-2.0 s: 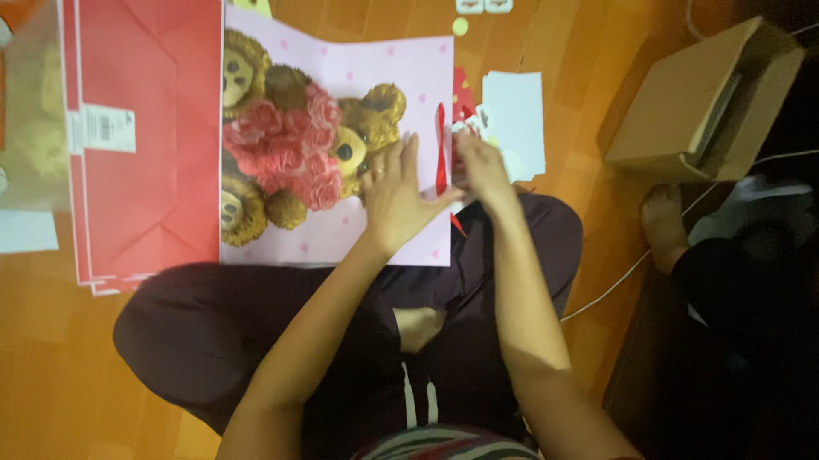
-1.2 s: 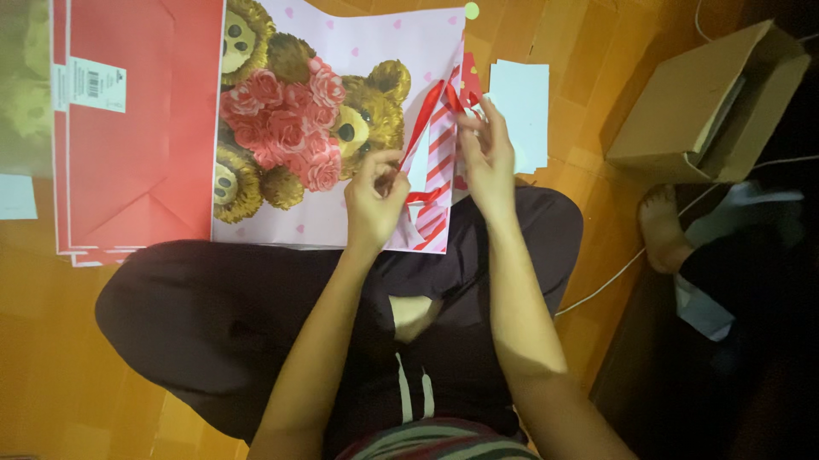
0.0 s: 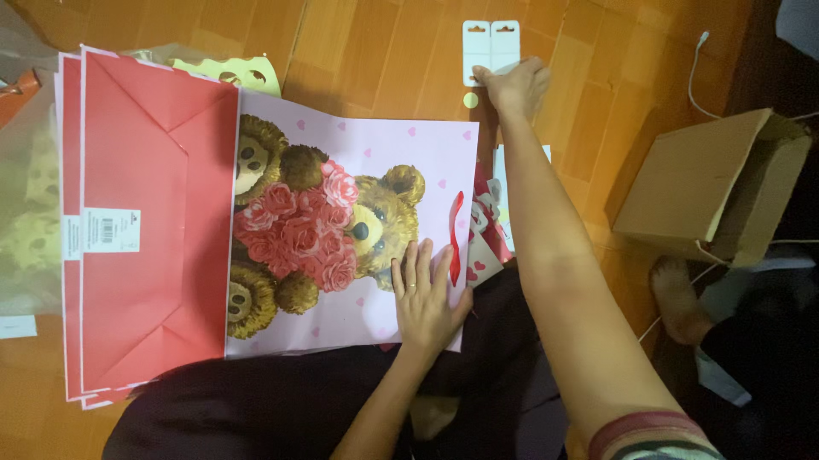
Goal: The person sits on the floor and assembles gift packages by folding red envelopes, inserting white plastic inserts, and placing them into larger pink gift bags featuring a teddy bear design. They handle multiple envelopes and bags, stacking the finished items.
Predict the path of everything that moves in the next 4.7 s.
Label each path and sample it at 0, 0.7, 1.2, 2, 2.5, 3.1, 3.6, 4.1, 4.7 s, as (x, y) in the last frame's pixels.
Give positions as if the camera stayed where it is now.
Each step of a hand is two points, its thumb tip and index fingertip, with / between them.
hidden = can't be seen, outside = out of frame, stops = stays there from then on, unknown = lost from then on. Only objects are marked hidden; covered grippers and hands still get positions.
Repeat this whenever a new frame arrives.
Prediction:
stack of white plastic hang tabs: (491, 52) (417, 242) (440, 169) (447, 182) (458, 212) (440, 231) (436, 237) stops
left hand: (466, 288)/(446, 246) (420, 275)/(412, 249) (457, 211)/(450, 191) (463, 216)/(452, 191) (481, 245)/(477, 223) (438, 225)/(449, 236) (439, 230)/(448, 233) (448, 235)/(457, 234) (450, 237)/(459, 231)
right hand: (479, 75)/(525, 68) (434, 299)/(448, 275) (623, 301)/(611, 297) (604, 290)/(591, 291) (547, 257)/(541, 222) (463, 251)/(477, 220) (468, 251)/(476, 221) (464, 236)/(472, 217) (469, 236)/(473, 215)

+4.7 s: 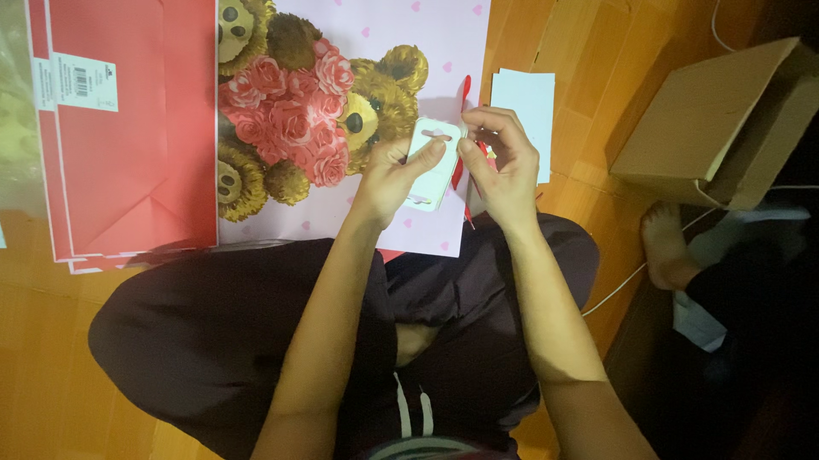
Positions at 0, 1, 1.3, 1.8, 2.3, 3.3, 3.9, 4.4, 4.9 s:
stack of white plastic hang tabs: (429, 164) (437, 155) (451, 145) (422, 119) (434, 142) (441, 155) (398, 136) (385, 96) (399, 104)
single white plastic hang tab: hidden hidden hidden hidden hidden (482, 120) (555, 112) (484, 133) (472, 151)
left hand: (439, 145)/(450, 142) (423, 128)/(433, 119) (446, 162)/(444, 118) (427, 138)/(422, 105) (432, 143)/(435, 116) (442, 160)/(445, 141) (398, 129)/(338, 78) (417, 141)/(399, 103) (479, 181)/(415, 111)
right hand: (459, 143)/(464, 120) (480, 142)/(483, 111) (488, 132)/(500, 98) (451, 161)/(472, 120) (471, 156)/(473, 131) (507, 131)/(495, 124) (561, 125)/(558, 106) (502, 140)/(501, 146) (496, 153)/(494, 160)

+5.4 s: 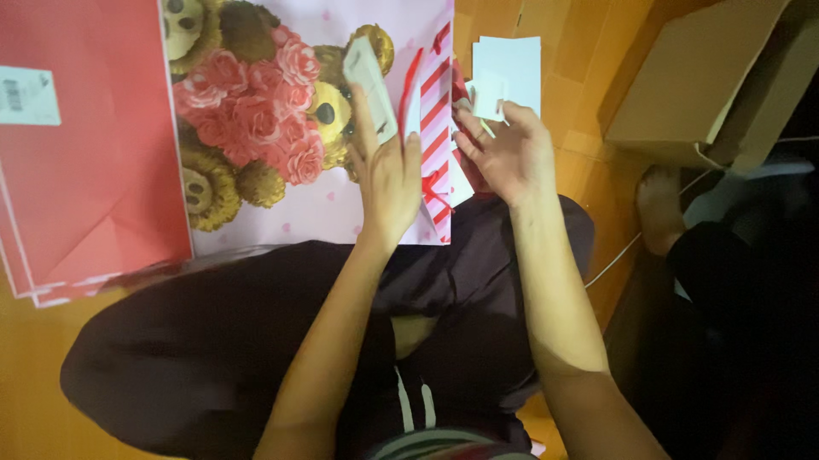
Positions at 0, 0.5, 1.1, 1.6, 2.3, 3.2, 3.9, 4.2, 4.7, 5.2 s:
pink teddy bear gift bag: (225, 109) (236, 84) (236, 81) (238, 83) (239, 87) (239, 91) stops
stack of white plastic hang tabs: (371, 89) (370, 113) stops
single white plastic hang tab: (489, 100) (474, 102) (458, 106) stops
left hand: (411, 137)/(403, 116) (400, 148)/(383, 118) stops
right hand: (508, 104)/(492, 95) (493, 103)/(493, 112) (477, 104)/(476, 112) (472, 104)/(472, 114) (472, 105)/(472, 117) (471, 109)/(473, 121) (472, 106)/(474, 118) stops

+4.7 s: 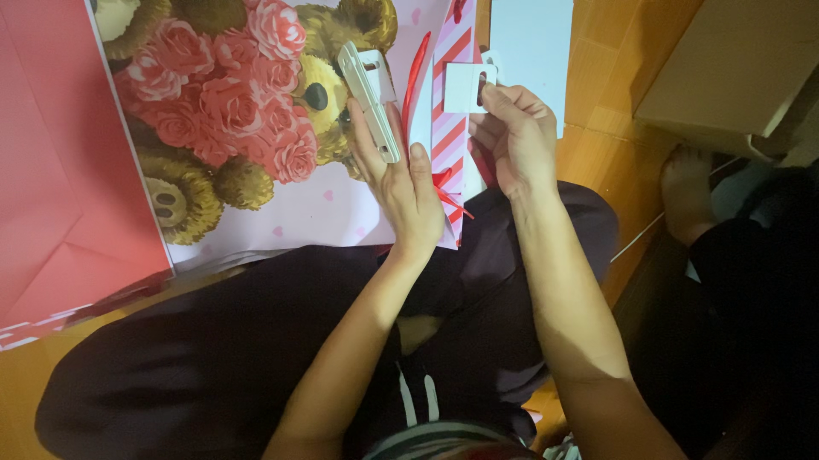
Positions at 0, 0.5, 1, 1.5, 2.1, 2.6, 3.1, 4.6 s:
pink teddy bear gift bag: (196, 96) (193, 97) (203, 97) (203, 97) (203, 97) (175, 98) outside hidden
stack of white plastic hang tabs: (371, 101) (369, 99) (397, 14) outside (425, 45) (357, 60) (351, 37) (381, 79)
single white plastic hang tab: (470, 88) (470, 87) (485, 86) (487, 83) (501, 74) (502, 55) outside hidden
left hand: (416, 146)/(388, 104) (419, 145)/(389, 101) (440, 71)/(428, 43) (469, 39)/outside (466, 149)/(445, 67) (393, 135)/(361, 60) (335, 115)/(339, 42) (370, 56)/(370, 41)
right hand: (493, 90)/(492, 104) (491, 88)/(491, 99) (495, 86)/(496, 97) (495, 82)/(494, 92) (507, 73)/(507, 87) (484, 100)/(532, 42) outside (426, 82)/(436, 28)

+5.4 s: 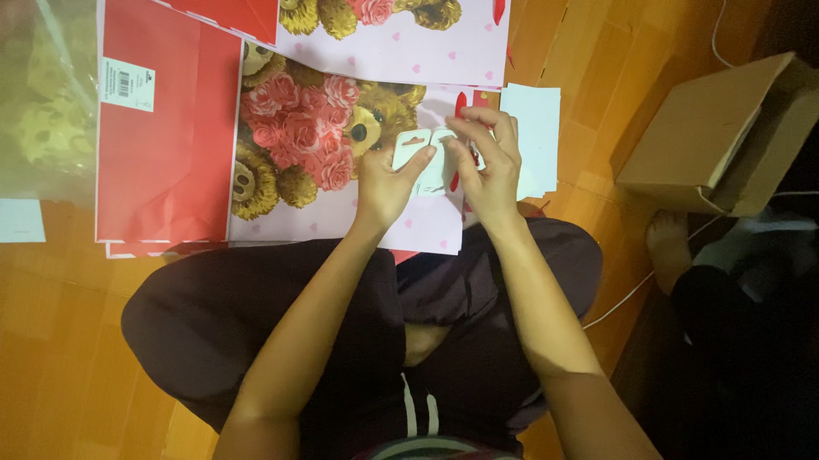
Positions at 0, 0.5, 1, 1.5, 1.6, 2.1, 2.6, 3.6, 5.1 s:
stack of white plastic hang tabs: (427, 160) (432, 150) (426, 149) (437, 134) (434, 140) (423, 147) (419, 147) (416, 128) (423, 128)
left hand: (429, 151)/(428, 142) (433, 152)/(433, 140) (433, 148)/(423, 126) (442, 164)/(437, 148) (441, 162)/(436, 153) (428, 156)/(427, 150) (411, 140)/(416, 134) (412, 137)/(410, 131) (422, 145)/(419, 142)
right hand: (451, 143)/(451, 120) (455, 150)/(461, 144) (458, 152)/(464, 151) (456, 155)/(458, 154) (452, 155)/(456, 155) (447, 157)/(447, 153) (440, 161)/(440, 158) (437, 163)/(438, 163) (431, 162)/(441, 144)

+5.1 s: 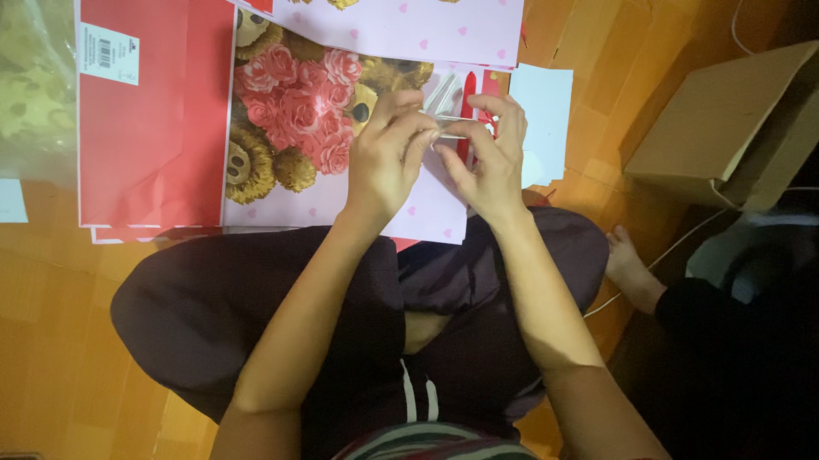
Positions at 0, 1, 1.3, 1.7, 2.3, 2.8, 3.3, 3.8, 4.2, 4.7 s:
stack of white plastic hang tabs: (435, 112) (433, 127) (436, 122) (437, 124) (449, 128) (454, 138) (458, 134) (456, 132) (451, 132) (443, 132)
left hand: (434, 131)/(431, 127) (412, 115)/(417, 116) (421, 113)/(426, 112) (436, 128)/(438, 125) (460, 161)/(446, 139) (460, 165)/(450, 147) (459, 160)/(454, 149) (456, 157)/(452, 146) (431, 151)/(438, 109) (437, 146)/(428, 98)
right hand: (442, 149)/(454, 130) (433, 160)/(438, 150) (434, 160)/(441, 145) (454, 154)/(460, 130) (618, 114)/(619, 106) (623, 120)/(624, 111) (753, 159)/(755, 158) (703, 156)/(778, 142) (546, 125)/(556, 116) (460, 135)/(468, 91)

